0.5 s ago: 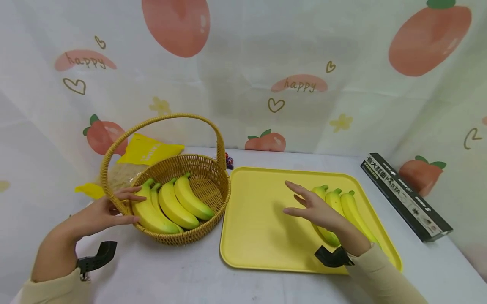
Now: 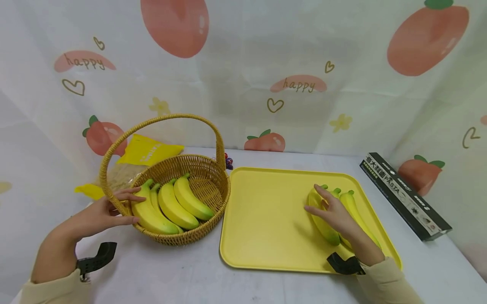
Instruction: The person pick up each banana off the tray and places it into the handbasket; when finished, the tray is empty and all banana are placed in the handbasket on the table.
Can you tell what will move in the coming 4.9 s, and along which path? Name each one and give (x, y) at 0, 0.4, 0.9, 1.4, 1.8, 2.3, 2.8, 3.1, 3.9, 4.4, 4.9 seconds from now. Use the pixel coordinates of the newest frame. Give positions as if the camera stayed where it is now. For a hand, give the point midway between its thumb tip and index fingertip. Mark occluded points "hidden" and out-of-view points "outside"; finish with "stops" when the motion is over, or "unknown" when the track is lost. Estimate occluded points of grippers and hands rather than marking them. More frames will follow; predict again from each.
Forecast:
yellow banana: (319, 217) (316, 215) (312, 212) (306, 212) (306, 211) (305, 211) (299, 202) (288, 197) (224, 195) (183, 193) (167, 200)
right hand: (310, 197) (310, 199) (308, 200) (303, 202) (301, 202) (302, 202) (295, 196) (283, 193) (220, 197) (172, 187) (156, 200)

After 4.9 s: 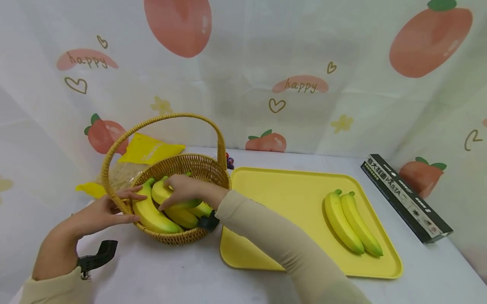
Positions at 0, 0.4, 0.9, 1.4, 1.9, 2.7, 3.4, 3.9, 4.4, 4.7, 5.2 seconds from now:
yellow banana: (339, 223) (339, 223) (339, 223) (339, 223) (339, 223) (339, 223) (336, 223) (333, 221) (324, 220) (324, 218) (313, 208)
right hand: (157, 199) (158, 200) (163, 193) (209, 192) (265, 197) (332, 203) (331, 204) (327, 207) (318, 210) (319, 209) (308, 201)

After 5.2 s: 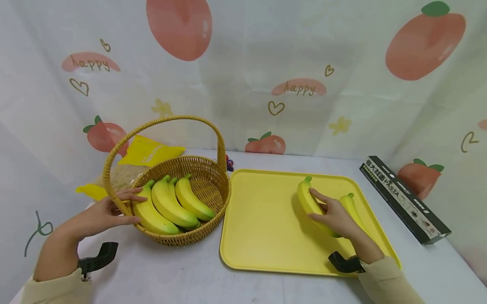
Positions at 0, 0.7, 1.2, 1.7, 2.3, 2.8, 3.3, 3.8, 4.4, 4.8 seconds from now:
yellow banana: (312, 209) (273, 197) (233, 193) (200, 185) (185, 188) (184, 196) stops
right hand: (308, 203) (268, 194) (228, 192) (192, 182) (176, 191) (181, 188) (179, 182) (231, 182) (308, 192) (343, 202)

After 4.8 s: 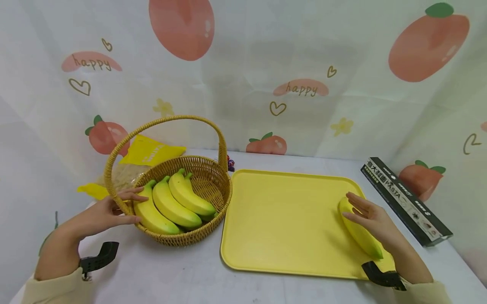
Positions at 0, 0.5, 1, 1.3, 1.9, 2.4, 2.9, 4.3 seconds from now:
yellow banana: (355, 229) (355, 229) (355, 229) (355, 227) (355, 227) (345, 219) (301, 198) (202, 177)
right hand: (344, 203) (360, 216) (357, 218) (356, 219) (354, 220) (343, 213) (299, 198) (194, 175)

